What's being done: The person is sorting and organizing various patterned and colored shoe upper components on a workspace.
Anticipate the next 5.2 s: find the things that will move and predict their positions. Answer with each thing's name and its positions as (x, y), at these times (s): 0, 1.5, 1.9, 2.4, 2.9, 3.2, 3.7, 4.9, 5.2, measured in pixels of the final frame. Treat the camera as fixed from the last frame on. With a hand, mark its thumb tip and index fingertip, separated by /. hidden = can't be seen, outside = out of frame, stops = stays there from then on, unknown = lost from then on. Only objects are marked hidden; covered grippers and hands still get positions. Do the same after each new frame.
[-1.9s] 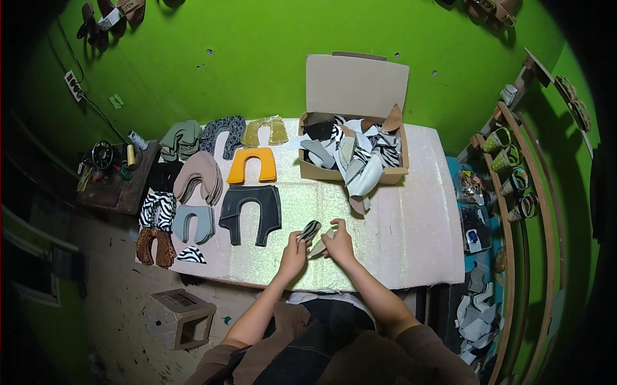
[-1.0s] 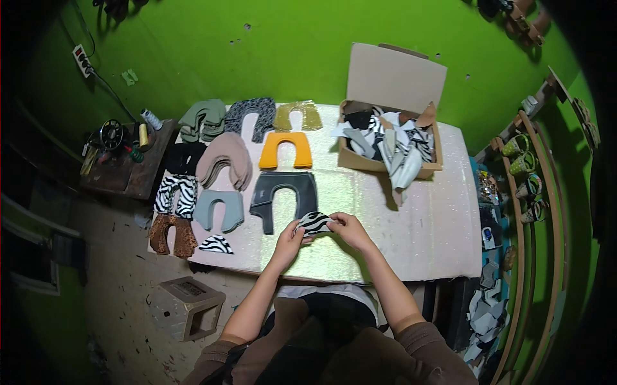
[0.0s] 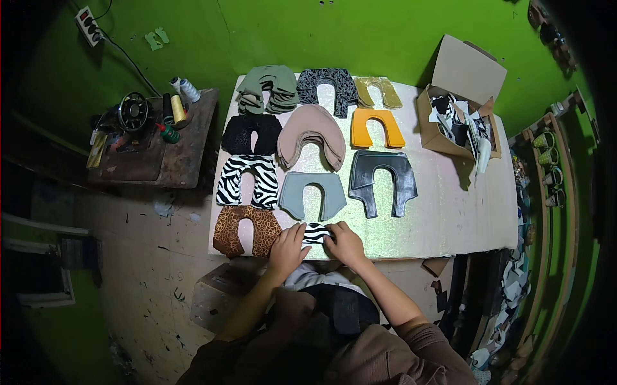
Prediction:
gray U-shaped shoe upper: (477, 156) (477, 156) (477, 156) (477, 156) (477, 156) (474, 148) (457, 184) (463, 176) (460, 173)
left hand: (309, 246)/(304, 224) (307, 247)/(307, 227) (309, 256)/(306, 235) (354, 233)/(359, 221) (445, 186)/(450, 176) (450, 180)/(449, 171) (444, 192)/(440, 184) (464, 193)/(461, 173) (457, 198)/(455, 182)
right hand: (326, 238)/(329, 227) (320, 246)/(322, 224) (321, 254)/(318, 236) (362, 234)/(365, 231) (456, 172)/(472, 152) (464, 166)/(464, 147) (452, 221)/(459, 193) (472, 175)/(468, 170) (472, 176)/(468, 174)

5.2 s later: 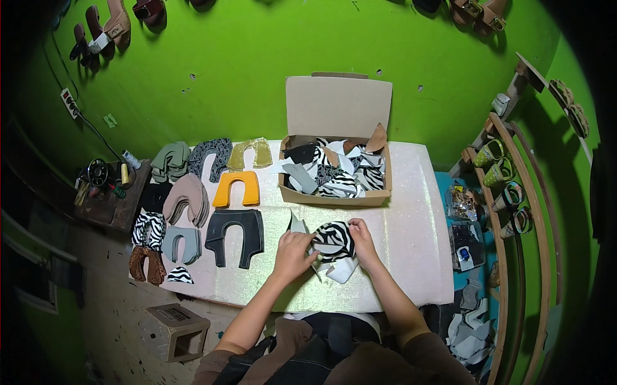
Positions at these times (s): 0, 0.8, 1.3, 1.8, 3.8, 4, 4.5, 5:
zebra-print fabric piece: hidden (331, 241) (325, 246) (318, 258) (309, 256) (302, 257) (267, 259) (194, 275)
gray U-shaped shoe upper: (297, 225) (287, 229) (276, 239) stops
left hand: (317, 253)/(313, 234) (305, 255)/(301, 245) (314, 254)/(308, 239) (313, 255)/(318, 254) (290, 256)/(298, 253) (285, 259)/(292, 255) (253, 266)/(256, 265) (187, 281)/(185, 281)
right hand: (351, 226)/(347, 223) (344, 240)/(351, 223) (345, 237)/(344, 232) (323, 250)/(320, 238) (314, 273)/(316, 250) (310, 266)/(310, 255) (282, 261)/(283, 258) (209, 280)/(210, 271)

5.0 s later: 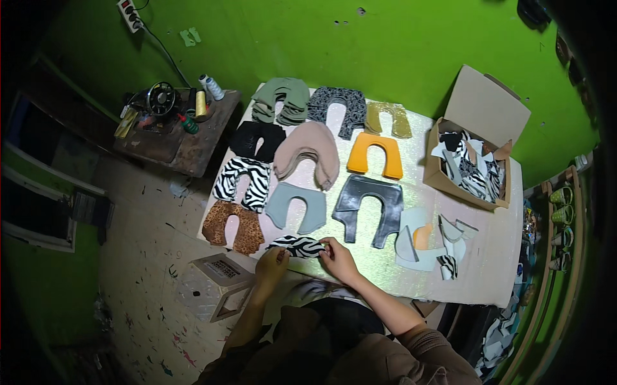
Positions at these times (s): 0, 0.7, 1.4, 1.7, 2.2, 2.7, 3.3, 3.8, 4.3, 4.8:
zebra-print fabric piece: (305, 247) (290, 246) (292, 245) (290, 246) (284, 245) stops
zebra-print fabric piece: (408, 246) (408, 246) (408, 246) (408, 246) (408, 246) (408, 246) (423, 246) (442, 239) (425, 255) (392, 251)
left hand: (289, 253)/(285, 251) (281, 252)/(275, 242) (289, 256)/(289, 235) (290, 259)/(289, 241) (313, 263)/(313, 248) (384, 261)/(385, 247) (413, 265)/(411, 247) (421, 260)/(417, 240) (407, 253)/(404, 246) (371, 254)/(373, 249)
right hand: (321, 253)/(322, 243) (305, 254)/(310, 244) (297, 259)/(299, 241) (298, 260)/(299, 246) (318, 265)/(317, 253) (393, 262)/(399, 247) (411, 261)/(419, 242) (436, 248)/(432, 241) (426, 254)/(423, 246) (408, 253)/(411, 243)

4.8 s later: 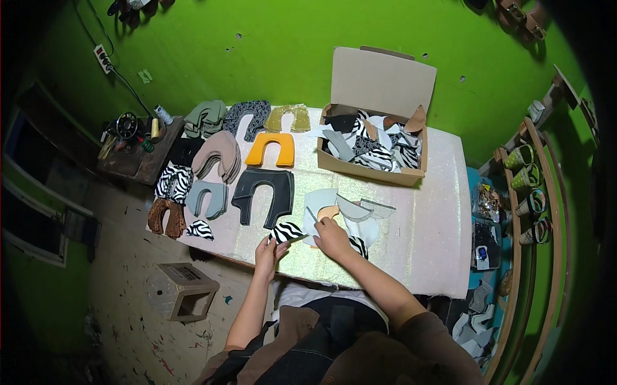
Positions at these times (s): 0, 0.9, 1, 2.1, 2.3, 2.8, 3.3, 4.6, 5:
zebra-print fabric piece: (287, 232) (311, 220) (310, 221) (211, 229) (206, 229) (204, 228) (204, 231) (209, 229) (203, 230)
left hand: (274, 238)/(279, 235) (292, 217)/(305, 222) (292, 218)/(305, 222) (205, 235)/(204, 228) (199, 233)/(199, 227) (204, 238)/(202, 221) (209, 242)/(209, 224) (210, 240)/(208, 224) (226, 243)/(227, 231)
right hand: (316, 238)/(318, 228) (329, 217)/(326, 212) (326, 218)/(323, 214) (221, 236)/(226, 224) (216, 238)/(223, 227) (215, 239)/(221, 228) (212, 242)/(208, 224) (218, 243)/(220, 229) (233, 243)/(234, 231)

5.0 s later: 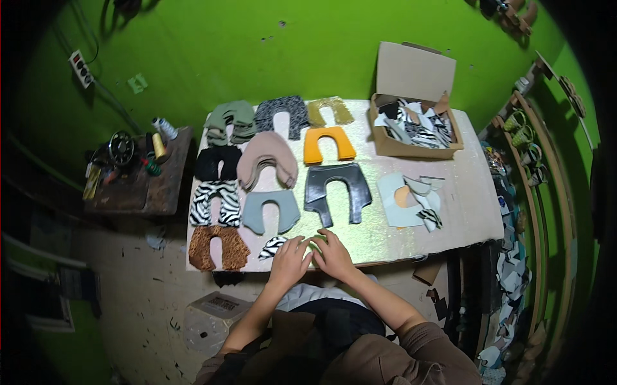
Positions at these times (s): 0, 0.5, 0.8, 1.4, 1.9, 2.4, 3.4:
zebra-print fabric piece: (416, 187) (416, 187) (416, 187) (420, 192) (416, 201) (421, 202) (411, 202)
left hand: (311, 254)/(308, 241) (388, 228)/(388, 218) (408, 213)/(406, 204) (400, 207)/(394, 198) (402, 209)/(400, 206) (407, 209)/(408, 206) (398, 211)/(394, 204)
right hand: (316, 252)/(315, 238) (404, 220)/(403, 208) (416, 208)/(418, 192) (429, 191)/(423, 187) (420, 206)/(417, 191) (424, 210)/(418, 196) (414, 210)/(407, 192)

